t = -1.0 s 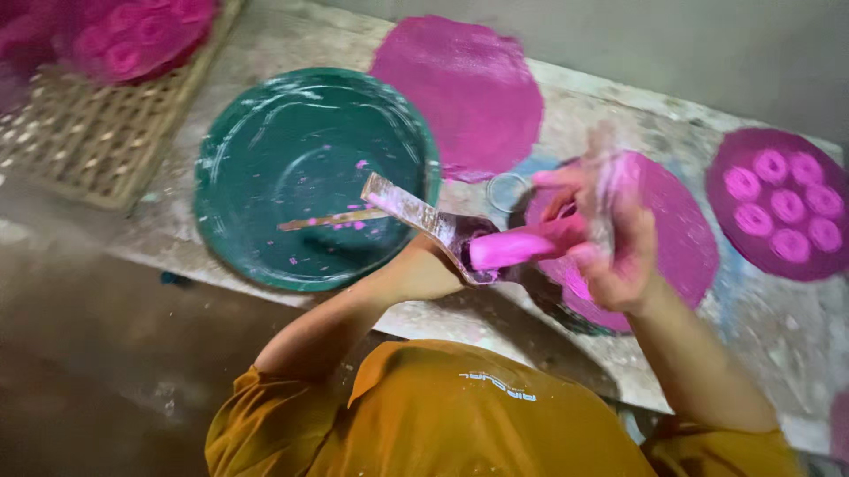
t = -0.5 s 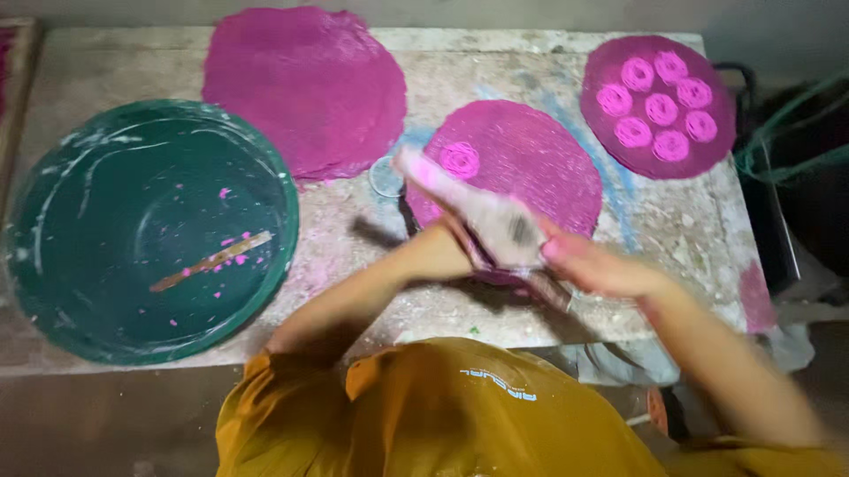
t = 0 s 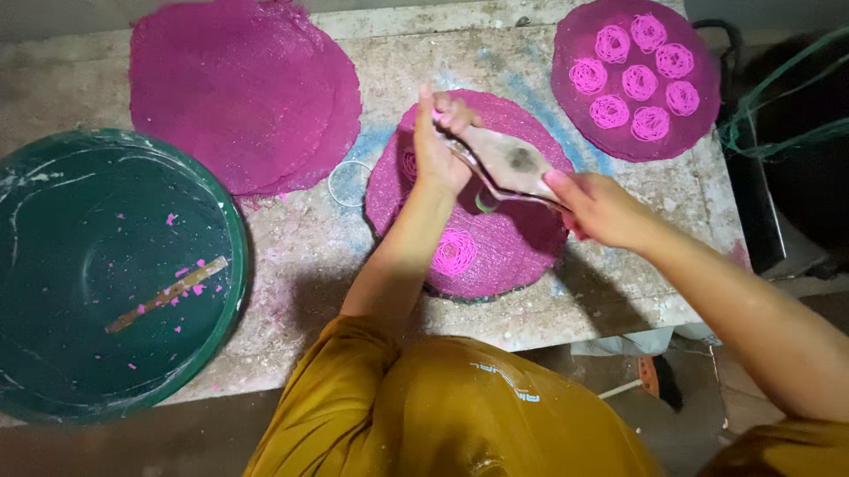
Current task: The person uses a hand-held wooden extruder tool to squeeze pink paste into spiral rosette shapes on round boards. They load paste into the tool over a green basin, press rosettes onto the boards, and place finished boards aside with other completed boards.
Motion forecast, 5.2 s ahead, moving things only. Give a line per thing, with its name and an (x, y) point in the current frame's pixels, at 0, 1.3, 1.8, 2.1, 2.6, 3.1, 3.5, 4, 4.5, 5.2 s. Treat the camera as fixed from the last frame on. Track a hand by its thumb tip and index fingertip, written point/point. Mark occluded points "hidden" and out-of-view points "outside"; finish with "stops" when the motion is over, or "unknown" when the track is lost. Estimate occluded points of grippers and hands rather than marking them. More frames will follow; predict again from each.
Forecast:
wooden hand-held paste extruder: (507, 167) (499, 180) (510, 176) (592, 173) (677, 216) (678, 222) (622, 213) (255, 236) (190, 217) outside
left hand: (419, 88)/(438, 114) (425, 172)/(450, 176) (450, 214)/(446, 178) (461, 225)/(474, 166) (444, 227)/(437, 209) (459, 203)/(455, 207) (451, 201)/(467, 180) (246, 320)/(191, 275) outside (55, 434)/outside
right hand: (555, 177)/(564, 216) (545, 196)/(549, 229) (553, 203)/(541, 230) (626, 220)/(589, 244) (680, 285)/(624, 276) (677, 296)/(625, 280) (613, 276)/(591, 285) (305, 271)/(328, 247) (224, 222)/(235, 204) outside

